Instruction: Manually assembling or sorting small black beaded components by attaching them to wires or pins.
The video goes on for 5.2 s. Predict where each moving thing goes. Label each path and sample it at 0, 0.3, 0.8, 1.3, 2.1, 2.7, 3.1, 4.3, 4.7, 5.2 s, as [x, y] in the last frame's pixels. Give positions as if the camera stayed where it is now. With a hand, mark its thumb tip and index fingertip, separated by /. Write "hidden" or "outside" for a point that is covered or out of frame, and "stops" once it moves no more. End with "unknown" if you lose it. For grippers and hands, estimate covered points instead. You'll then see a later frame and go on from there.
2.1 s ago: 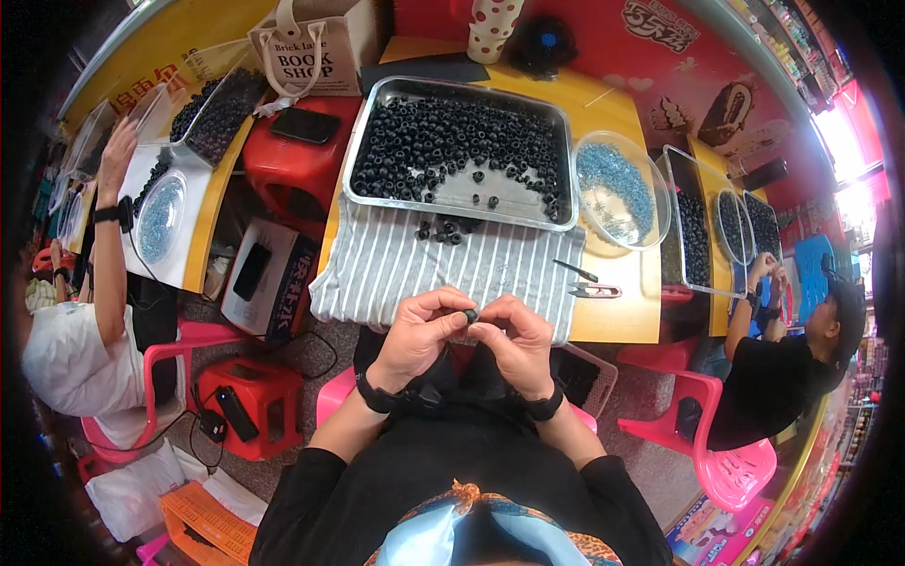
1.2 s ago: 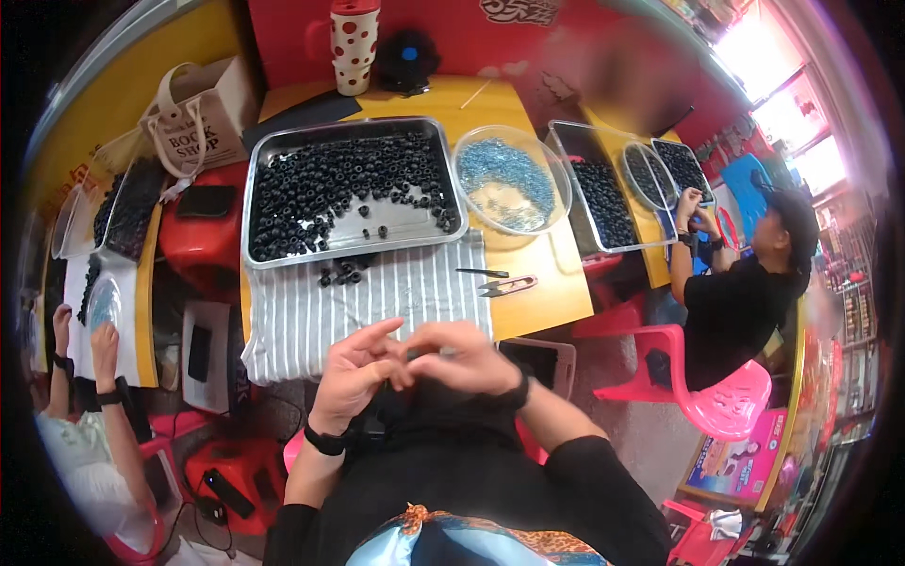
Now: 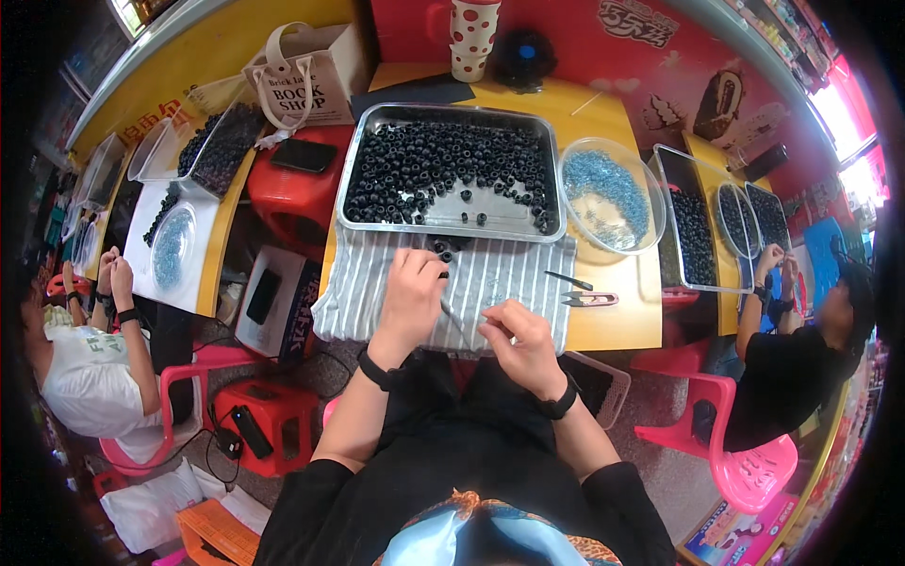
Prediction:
small black ring bead: [443, 275] [463, 324] [472, 344] [472, 333] [475, 344] [479, 347] [484, 346] [457, 319] [472, 332] [469, 338]
left hand: [440, 282]/[447, 269] [462, 330]/[467, 317] [467, 351]/[473, 336] [471, 339]/[476, 325] [473, 349]/[477, 336] [473, 353]/[476, 342] [480, 353]/[485, 345] [445, 319]/[460, 310] [464, 334]/[473, 321] [463, 341]/[471, 330]
right hand: [485, 328]/[487, 317] [474, 326]/[475, 319] [484, 343]/[481, 339] [493, 332]/[491, 330] [488, 342]/[487, 340] [492, 351]/[493, 352] [496, 352]/[498, 353] [492, 317]/[491, 312] [486, 339]/[485, 336] [478, 347]/[480, 341]

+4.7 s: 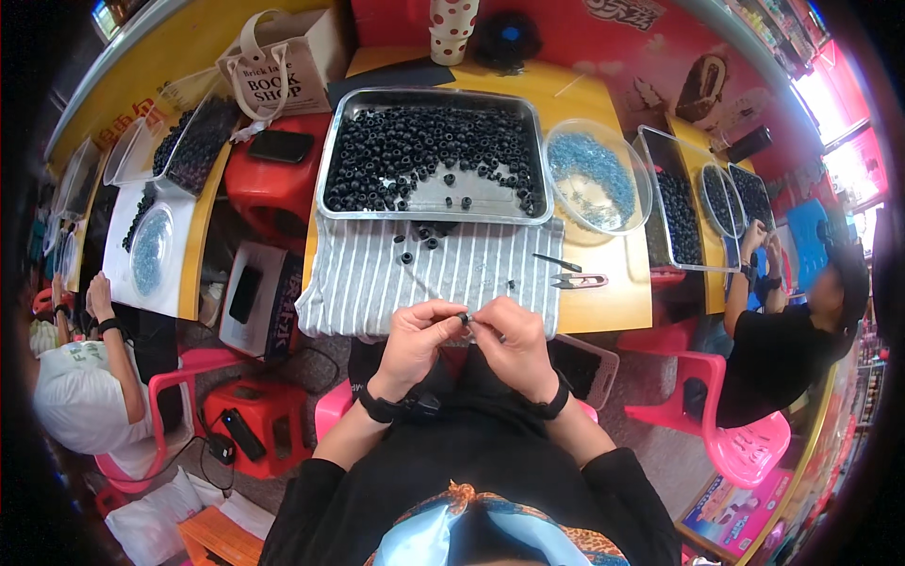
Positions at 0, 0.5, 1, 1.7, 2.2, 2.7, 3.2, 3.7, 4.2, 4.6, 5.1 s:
small black ring bead: [464, 318] [461, 326] [459, 319] [467, 311] [468, 318] [462, 354] hidden hidden hidden hidden hidden
small black ring bead: [406, 258] [406, 258] [406, 258] [406, 258] [406, 258] [406, 258] [406, 258] [403, 267] [446, 296] [447, 299] [454, 314]
left hand: [456, 321]/[464, 307] [455, 328]/[463, 317] [450, 318]/[462, 307] [455, 312]/[468, 300] [459, 323]/[469, 309] [458, 355]/[472, 309] [446, 317]/[452, 291] [405, 272]/[404, 257] [439, 302]/[445, 287] [436, 303]/[448, 286] [445, 313]/[452, 303]
right hand: [478, 326]/[478, 323] [471, 334]/[473, 328] [513, 297]/[516, 291] [498, 317]/[499, 309] [476, 330]/[477, 323] [470, 364]/[460, 347] [581, 291]/[582, 282] [550, 272]/[551, 260] [485, 300]/[489, 297] [471, 309]/[470, 301] [462, 324]/[461, 316]

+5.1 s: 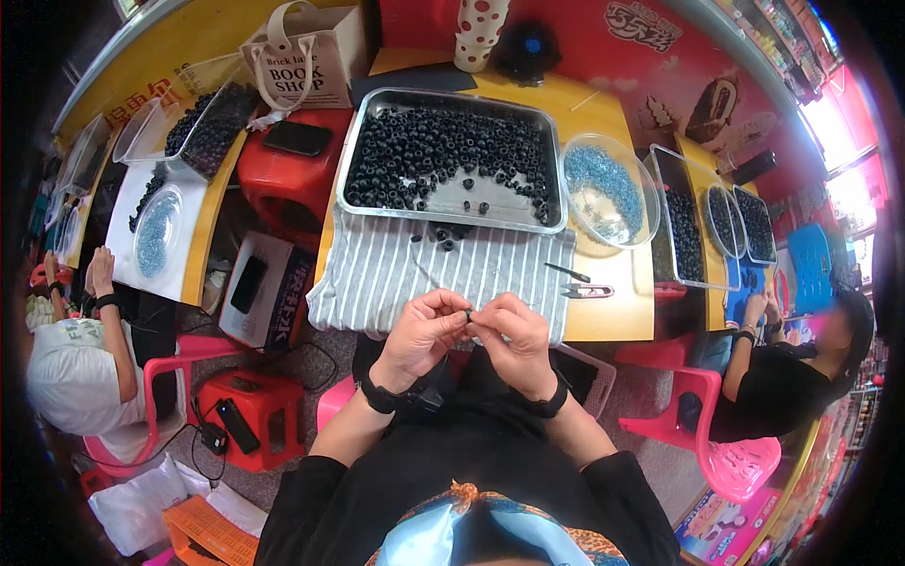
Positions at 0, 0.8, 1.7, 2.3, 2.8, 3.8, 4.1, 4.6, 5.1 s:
small black ring bead: [468, 316] [414, 297] [478, 314] [476, 319] [469, 333] hidden hidden hidden hidden
left hand: [459, 314]/[465, 305] [405, 302]/[418, 286] [466, 316]/[477, 301] [467, 322]/[471, 310] [463, 332]/[468, 282] [398, 207]/[404, 186] [378, 181]/[374, 176] [426, 182]/[421, 172] [446, 171]/[440, 175]
right hand: [474, 325]/[475, 318] [426, 252]/[426, 244] [488, 322]/[485, 313] [485, 324]/[484, 320] [478, 340]/[467, 324] [649, 220]/[655, 202] [540, 179]/[536, 162] [504, 184]/[502, 171] [476, 187]/[483, 189]

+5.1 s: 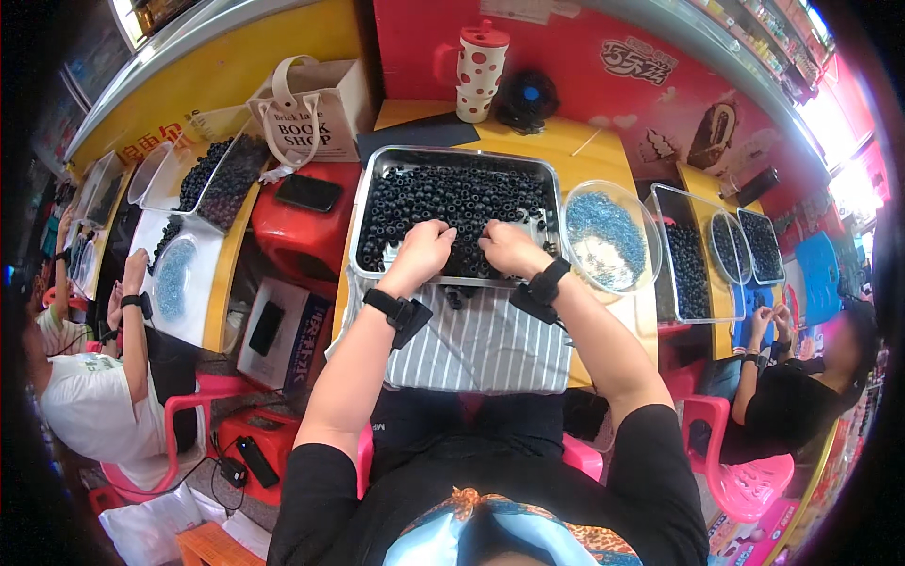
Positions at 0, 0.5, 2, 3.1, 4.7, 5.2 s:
handful of black beads: [467, 255] [447, 263] [439, 334] [442, 340] [443, 322] [443, 322]
left hand: [451, 229]/[446, 232] [450, 218]/[455, 231] [430, 271]/[435, 277] [405, 326]/[401, 304] [421, 339]/[424, 329] [437, 363]/[427, 335]
right hand: [480, 242]/[487, 243] [449, 235]/[447, 235] [457, 335]/[461, 323] [459, 336]/[460, 318] [417, 263]/[432, 252] [413, 283]/[432, 263]

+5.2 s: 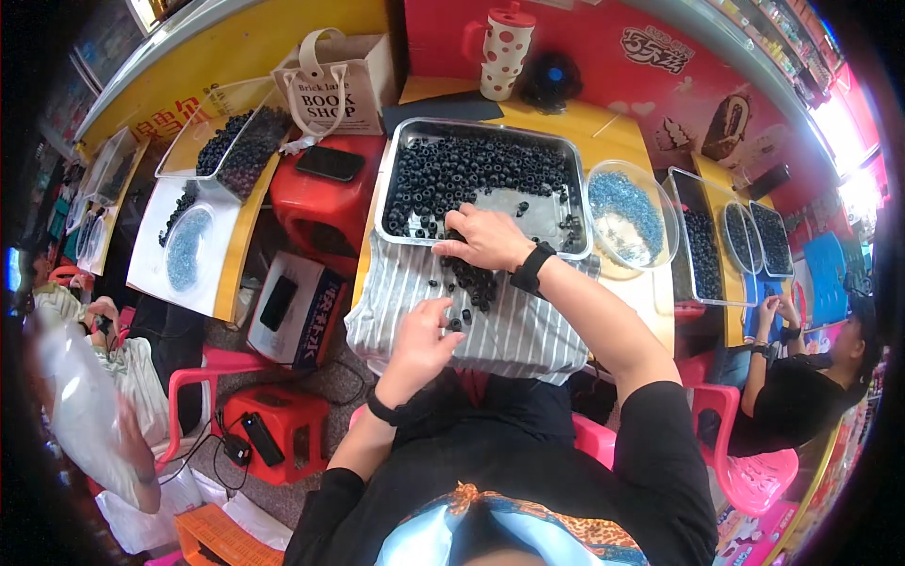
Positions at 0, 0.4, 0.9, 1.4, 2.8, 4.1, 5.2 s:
left hand: [458, 332]/[450, 303] [466, 305]/[461, 285] [484, 330]/[480, 310] [492, 319]/[494, 308] outside [497, 330]/[505, 320] [493, 340]/[503, 332]
right hand: [437, 249]/[456, 231] [438, 249]/[458, 233] [446, 228]/[463, 222] [484, 271]/[503, 265] [527, 334]/[530, 322] [514, 327]/[513, 325] [508, 343]/[510, 342]

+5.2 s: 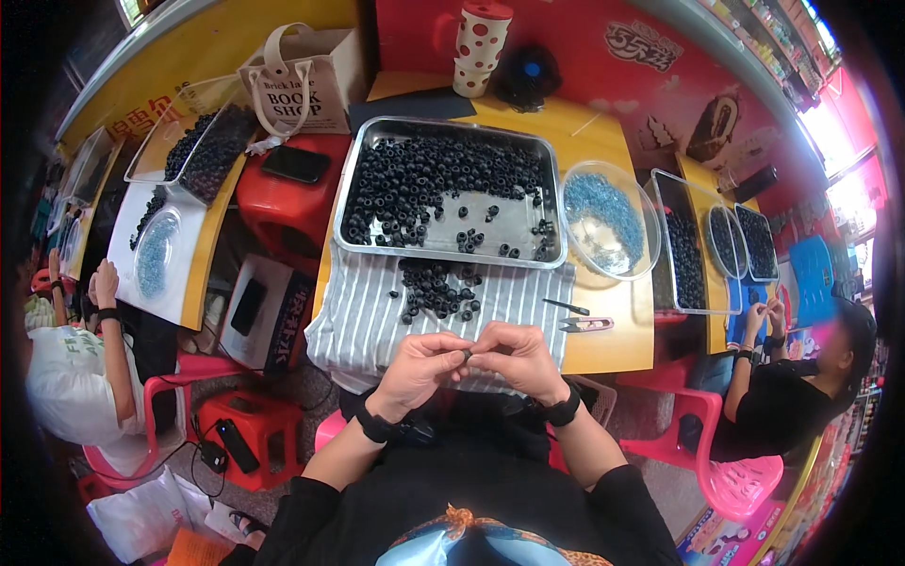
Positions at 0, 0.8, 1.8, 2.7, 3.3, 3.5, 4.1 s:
small black ring bead: [465, 355] [463, 356] [462, 336] [478, 337] [448, 328] [458, 332] [478, 346]
left hand: [459, 354]/[469, 346] [453, 352]/[465, 344] [452, 337]/[462, 327] [467, 336]/[476, 326] [438, 329]/[449, 317] [448, 333]/[459, 322] [469, 345]/[478, 334]
right hand: [475, 358]/[476, 357] [468, 352]/[478, 354] [512, 334]/[514, 331] [498, 338]/[500, 336] [470, 339]/[468, 328] [484, 342]/[484, 333] [486, 357]/[487, 351]

